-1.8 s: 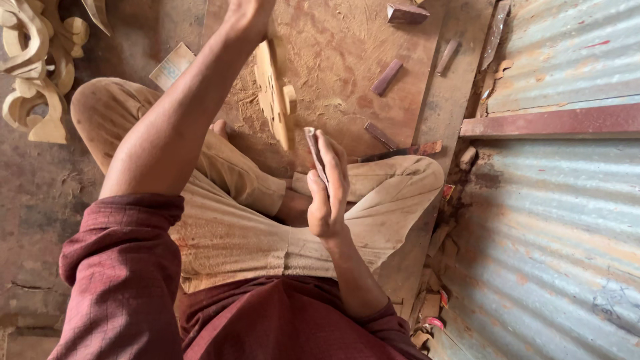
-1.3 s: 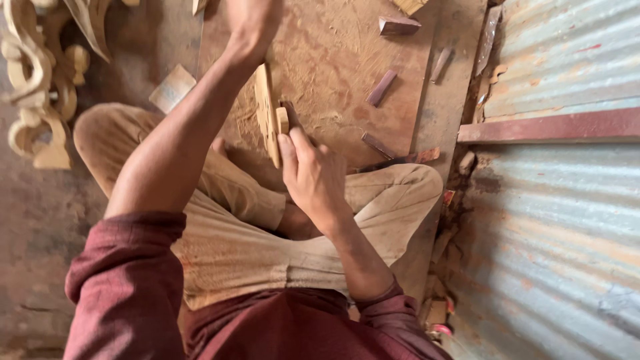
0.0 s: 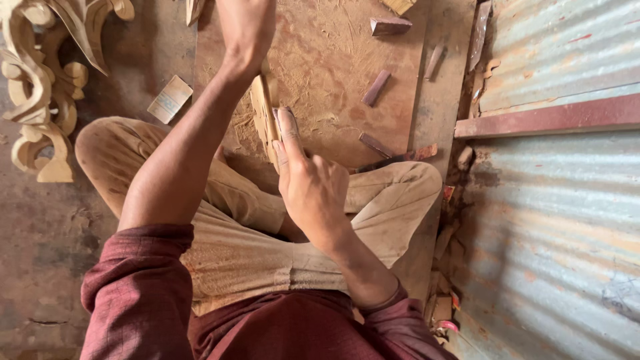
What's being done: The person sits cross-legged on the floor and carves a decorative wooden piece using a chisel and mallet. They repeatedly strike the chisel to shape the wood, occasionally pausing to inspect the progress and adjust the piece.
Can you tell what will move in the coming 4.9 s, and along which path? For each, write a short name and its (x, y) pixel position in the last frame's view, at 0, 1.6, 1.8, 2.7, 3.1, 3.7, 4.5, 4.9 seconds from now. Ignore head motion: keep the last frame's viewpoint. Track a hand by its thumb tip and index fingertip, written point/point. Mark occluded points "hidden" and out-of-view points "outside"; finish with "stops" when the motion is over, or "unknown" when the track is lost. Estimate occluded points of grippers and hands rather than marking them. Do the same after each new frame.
carved wooden leaf ornament: (264, 110) (280, 101) (284, 107) (285, 107) (293, 109) (301, 111) (323, 76) (328, 87)
flat maroon sanding block: (281, 127) (306, 130) (308, 132) (317, 133) (317, 137) (327, 129) (343, 116) (343, 110)
left hand: outside/(259, 11) outside/(292, 0) outside outside unknown
right hand: (276, 140)/(285, 104) (303, 142)/(306, 107) (308, 142)/(312, 109) (317, 144)/(319, 112) (315, 147)/(319, 116) (326, 143)/(327, 112) (341, 121)/(336, 94) (342, 123)/(340, 98)

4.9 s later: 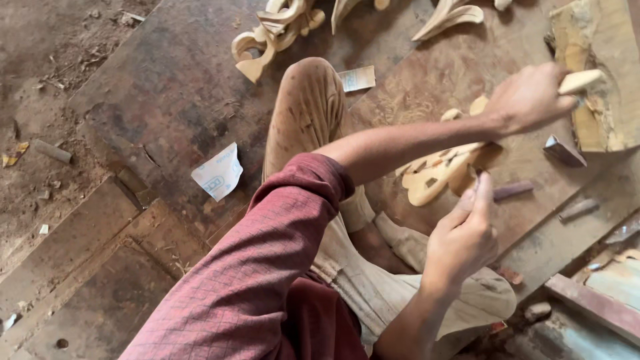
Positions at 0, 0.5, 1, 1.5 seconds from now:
carved wooden leaf ornament: (458, 160) (451, 149) (452, 152) (448, 147)
flat maroon sanding block: (476, 187) (467, 177) (466, 186) (462, 192)
left hand: (568, 97)/(565, 87) (556, 80)/(554, 70) (562, 85)/(558, 80) (552, 82)/(554, 77)

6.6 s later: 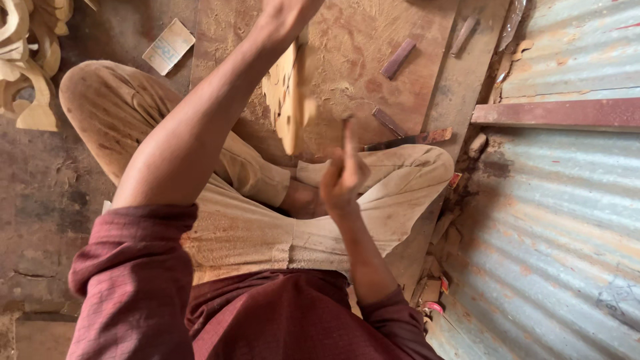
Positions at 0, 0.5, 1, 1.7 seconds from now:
carved wooden leaf ornament: hidden (301, 115) (300, 98) (298, 82)
flat maroon sanding block: (347, 135) (346, 148) (347, 141) (349, 138)

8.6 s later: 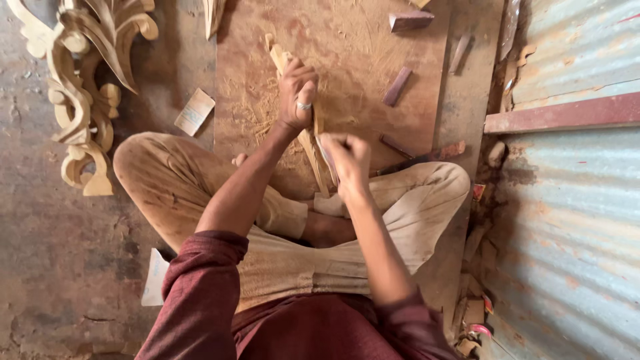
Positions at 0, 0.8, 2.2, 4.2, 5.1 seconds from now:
carved wooden leaf ornament: (310, 130) (314, 126) (292, 114) hidden hidden
flat maroon sanding block: (329, 160) (337, 152) (306, 131) (370, 123) (370, 123)
left hand: (304, 79)/(306, 92) (323, 80)/(318, 83) (295, 60)/(290, 69) unknown
right hand: (325, 142)/(326, 143) (337, 136)/(339, 134) (308, 136)/(307, 120) outside (400, 143)/(424, 128)

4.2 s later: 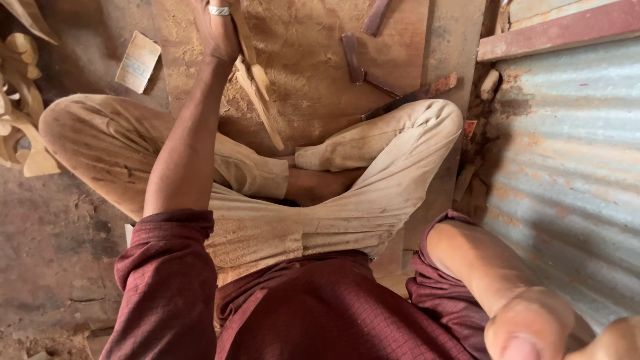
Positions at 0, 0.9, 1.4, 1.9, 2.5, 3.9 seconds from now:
flat maroon sanding block: (352, 58) (352, 58) (350, 59) (313, 87) (278, 86) (284, 89)
right hand: outside (386, 81)/(411, 61) (347, 71)/(357, 45) (318, 86)/(311, 86) (283, 73)/(284, 82) (293, 76)/(295, 84)

